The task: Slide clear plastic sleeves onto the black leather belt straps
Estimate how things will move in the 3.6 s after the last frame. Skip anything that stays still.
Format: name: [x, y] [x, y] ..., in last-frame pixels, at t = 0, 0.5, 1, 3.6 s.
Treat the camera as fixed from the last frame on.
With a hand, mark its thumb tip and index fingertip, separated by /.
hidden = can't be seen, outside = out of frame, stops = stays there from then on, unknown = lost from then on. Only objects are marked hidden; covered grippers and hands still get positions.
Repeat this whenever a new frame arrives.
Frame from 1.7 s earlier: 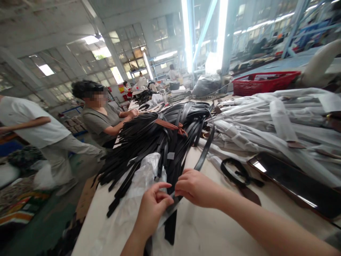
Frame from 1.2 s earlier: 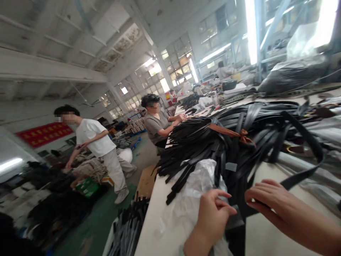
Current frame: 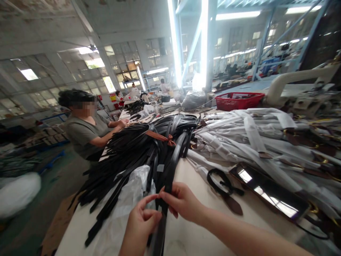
black leather belt strap: [169, 181] [174, 189] [170, 186] hidden
left hand: [162, 209]/[156, 197] [164, 213]/[158, 200] [163, 208]/[156, 198] outside
right hand: [159, 193]/[162, 200] [162, 189]/[162, 197] [170, 175]/[166, 186] [165, 197]/[166, 193]

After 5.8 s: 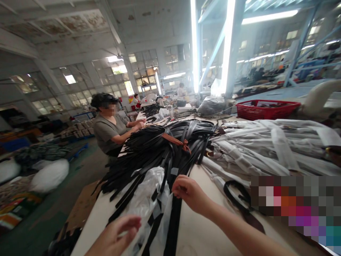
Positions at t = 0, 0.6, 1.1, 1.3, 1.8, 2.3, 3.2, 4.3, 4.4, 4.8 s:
black leather belt strap: hidden hidden hidden hidden hidden [183, 191] [195, 188] [200, 160] stops
clear plastic sleeve: [167, 213] [164, 205] [166, 211] [166, 211] [164, 215] [156, 224] [148, 230] [148, 228] [148, 229] [148, 232]
right hand: [175, 193]/[174, 195] [164, 205]/[165, 199] [165, 207]/[170, 192] [164, 214]/[166, 192] [170, 220]/[164, 194] [186, 193]/[183, 186] [190, 224]/[188, 224] [183, 184]/[179, 189] [183, 184]/[181, 190] [185, 184]/[183, 190]

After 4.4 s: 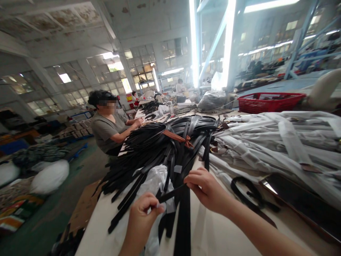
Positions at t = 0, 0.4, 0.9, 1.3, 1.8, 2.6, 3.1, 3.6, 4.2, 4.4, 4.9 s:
black leather belt strap: [207, 158] [207, 156] [208, 156] [209, 157] [208, 157] [202, 182] [200, 187] [195, 179] [189, 200] [183, 210] [176, 226]
clear plastic sleeve: [153, 233] [153, 236] [153, 237] [152, 241] [151, 239] [172, 236] [174, 237] [173, 232] outside outside outside
left hand: [163, 205]/[158, 213] [163, 205]/[161, 211] [164, 204]/[165, 207] [165, 206]/[163, 214] [163, 206]/[162, 208] [179, 213]/[177, 227] [178, 212]/[177, 226] [177, 211]/[175, 223] [180, 225]/[179, 246] [182, 224]/[181, 247] [177, 234]/[175, 255]
right hand: [189, 184]/[187, 189] [191, 183]/[189, 189] [193, 184]/[191, 189] [192, 184]/[189, 189] [192, 184]/[190, 190] [184, 221]/[186, 222] [180, 209]/[185, 216] [184, 198]/[188, 206] [185, 194]/[190, 199] [182, 202]/[188, 208] [180, 215]/[183, 220]

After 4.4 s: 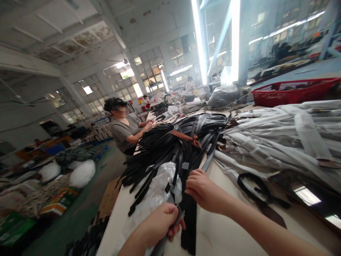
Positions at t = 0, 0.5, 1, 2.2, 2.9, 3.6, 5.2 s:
black leather belt strap: [188, 199] [180, 211] [180, 213] [173, 191] [181, 196] [179, 211] hidden
clear plastic sleeve: [161, 243] outside outside [147, 246] [158, 247] [176, 241] hidden
left hand: [186, 210]/[186, 229] [180, 215]/[180, 234] [181, 212]/[182, 231] [174, 197]/[172, 210] [184, 194]/[182, 208] [176, 210]/[184, 223] unknown
right hand: [187, 192]/[192, 198] [184, 203]/[187, 208] [182, 204]/[185, 207] [186, 187]/[188, 190] [184, 194]/[185, 192] [185, 195]/[182, 190] unknown

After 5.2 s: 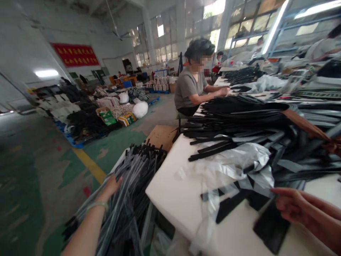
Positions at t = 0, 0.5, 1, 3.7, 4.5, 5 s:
clear plastic sleeve: hidden hidden hidden [286, 199] [262, 188] [251, 184]

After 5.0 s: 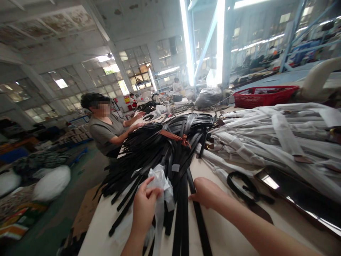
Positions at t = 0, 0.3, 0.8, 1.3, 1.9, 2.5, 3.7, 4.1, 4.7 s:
black leather belt strap: [194, 196] [195, 197] [195, 198] [197, 205] [209, 176] [209, 178] [198, 193] [197, 192] [185, 185]
clear plastic sleeve: [159, 224] [157, 225] [157, 224] [160, 229] [163, 234] [163, 238] [159, 240] [173, 229] [175, 218]
left hand: [160, 188]/[153, 179] [161, 191]/[153, 180] [163, 193]/[157, 185] [166, 195]/[161, 186] [173, 206]/[170, 188] [174, 206]/[169, 186] [177, 203]/[172, 189] [182, 202]/[176, 192] [181, 201]/[171, 188]
right hand: [191, 200]/[199, 202] [192, 204]/[200, 209] [189, 207]/[193, 202] [189, 212]/[191, 207] [193, 164]/[192, 166] [190, 168]/[189, 168] [182, 178]/[184, 179] [179, 180]/[182, 184] [182, 172]/[191, 182]

